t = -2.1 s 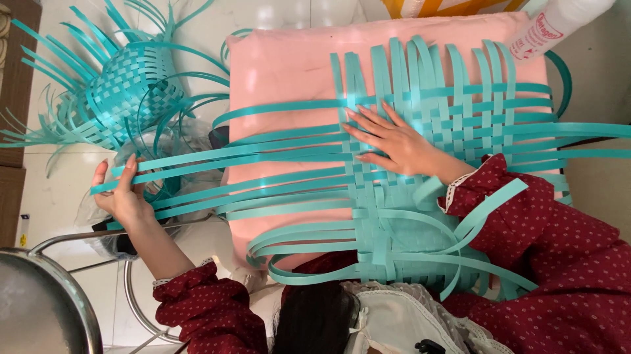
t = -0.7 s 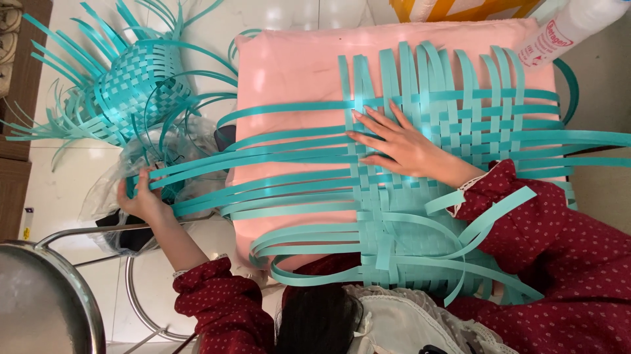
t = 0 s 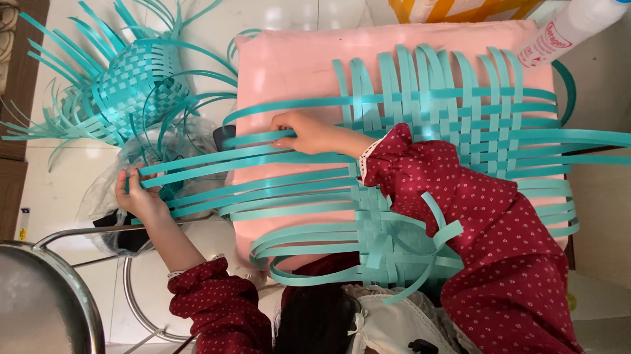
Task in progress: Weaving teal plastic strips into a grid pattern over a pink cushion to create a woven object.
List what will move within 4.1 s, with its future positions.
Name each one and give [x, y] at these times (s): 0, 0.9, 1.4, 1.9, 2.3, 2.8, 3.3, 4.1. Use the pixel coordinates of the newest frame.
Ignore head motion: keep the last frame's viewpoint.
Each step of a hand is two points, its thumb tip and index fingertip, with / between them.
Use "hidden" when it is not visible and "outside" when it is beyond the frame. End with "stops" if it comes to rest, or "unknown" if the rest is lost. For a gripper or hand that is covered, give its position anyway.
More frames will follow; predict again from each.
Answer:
left hand: [132, 172]/[126, 170] [145, 139]/[140, 125] [105, 154]/[108, 141] [126, 157]/[133, 145] [121, 163]/[130, 155] [122, 163]/[130, 157] [107, 156]/[123, 128] [133, 147]/[122, 144]
right hand: [277, 147]/[276, 139] [284, 143]/[276, 134] [285, 144]/[277, 125] [368, 157]/[355, 126] [365, 157]/[353, 125] [269, 119]/[274, 113] [263, 133]/[266, 134] [356, 105]/[352, 80]

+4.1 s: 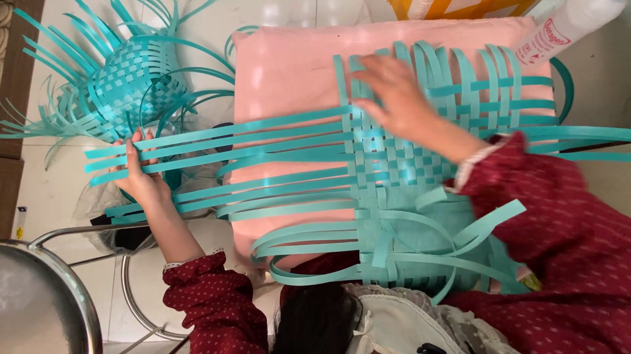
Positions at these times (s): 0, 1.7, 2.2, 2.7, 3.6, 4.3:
teal plastic strip weaving: [420, 179] [434, 182] [431, 181] [434, 166] [433, 162] [436, 160]
left hand: [129, 145]/[118, 142] [125, 162]/[122, 186] [296, 174]/[289, 143] [399, 129]/[398, 80] [406, 131]/[406, 78] [413, 141]/[411, 86]
right hand: [354, 102]/[350, 77] [489, 124]/[501, 106] [489, 123]/[503, 103] [493, 110]/[512, 91] [432, 115]/[448, 90] [425, 127]/[447, 83]

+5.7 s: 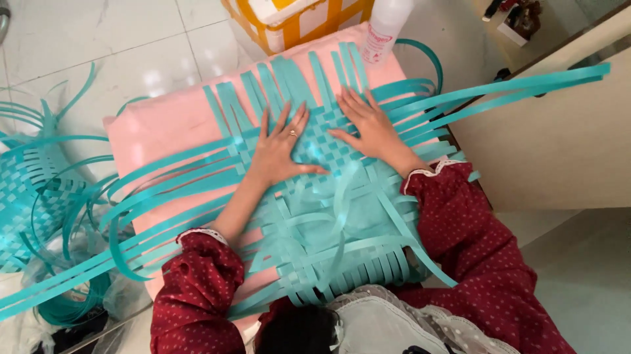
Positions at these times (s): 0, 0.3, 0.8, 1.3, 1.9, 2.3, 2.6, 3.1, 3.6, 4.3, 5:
teal plastic strip weaving: [321, 179] [320, 176] [324, 184] [326, 185] [322, 183] [315, 184] [312, 183] stops
left hand: [327, 175]/[309, 109] [328, 173]/[314, 113] [360, 147]/[349, 88] [372, 156]/[345, 94] [249, 152]/[232, 118] [254, 172]/[233, 130] [266, 191]/[231, 128] [266, 192]/[238, 129] [266, 190]/[234, 126] [276, 196]/[244, 125] [274, 199]/[241, 126]
right hand: [327, 135]/[333, 96] [328, 134]/[335, 102] [349, 111]/[341, 92] [350, 113]/[340, 92] [345, 112]/[339, 86] [252, 167]/[231, 131] [264, 174]/[243, 124] [263, 186]/[242, 125] [263, 184]/[241, 123] [260, 184]/[233, 130] [270, 198]/[240, 143]

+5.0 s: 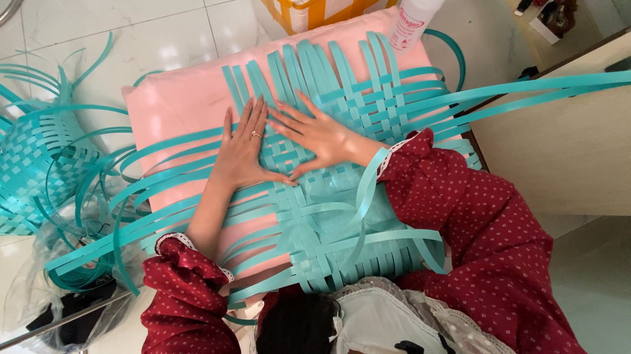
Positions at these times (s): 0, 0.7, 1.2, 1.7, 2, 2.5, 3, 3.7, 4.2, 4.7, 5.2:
left hand: [294, 183]/[267, 106] [274, 208]/[259, 127] [273, 197]/[257, 128] [249, 207]/[242, 205] [254, 198]/[241, 214] [259, 207]/[260, 192] [255, 190]/[258, 184] [264, 197]/[246, 150] [269, 192]/[279, 164] [273, 194]/[279, 159] [284, 190]/[280, 150]
right hand: [291, 181]/[265, 123] [387, 160]/[379, 105] [386, 151]/[378, 113] [376, 143]/[373, 104] [375, 143]/[370, 108] [373, 149]/[367, 110] [377, 148]/[371, 111] stops

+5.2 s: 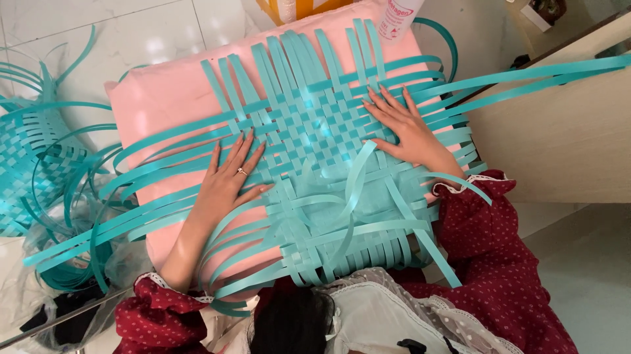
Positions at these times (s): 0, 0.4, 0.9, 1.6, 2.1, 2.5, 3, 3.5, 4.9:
teal plastic strip weaving: [322, 164] [323, 165] [322, 166] [323, 166] [322, 168] [322, 168] [324, 169] [324, 171] [323, 178]
left hand: [271, 185]/[266, 144] [262, 183]/[264, 146] [258, 183]/[251, 138] [241, 200]/[233, 186] [237, 205]/[237, 190] [245, 198]/[239, 203] [249, 195]/[241, 206] [229, 202]/[221, 201] [260, 219]/[241, 220]
right hand: [366, 140]/[359, 103] [367, 141]/[359, 104] [367, 138]/[360, 103] [367, 139]/[357, 103] [366, 142]/[358, 105] [364, 142]/[358, 105] [362, 145]/[357, 105] [361, 145]/[357, 105] [365, 154]/[357, 112]

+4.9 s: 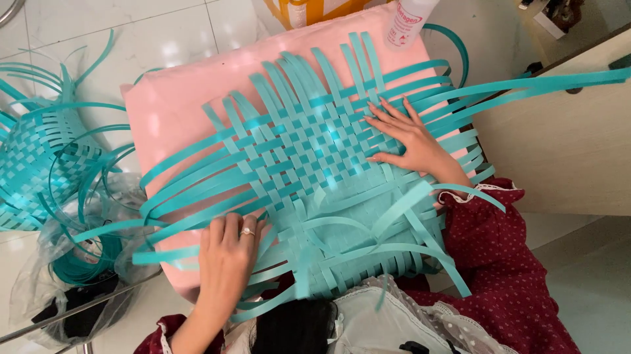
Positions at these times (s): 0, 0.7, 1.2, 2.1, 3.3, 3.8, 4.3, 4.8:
left hand: [266, 222]/[248, 222] [254, 201]/[243, 207] [245, 203]/[236, 210] [269, 202]/[260, 152] [260, 193]/[263, 165] [234, 194]/[229, 173] [179, 231]/[195, 212] [238, 228]/[238, 215]
right hand: [371, 159]/[365, 118] [372, 154]/[365, 118] [386, 155]/[380, 118] [386, 150]/[379, 118] [287, 208]/[257, 205] [284, 214]/[259, 208] [285, 215]/[259, 207] [285, 215]/[256, 178]

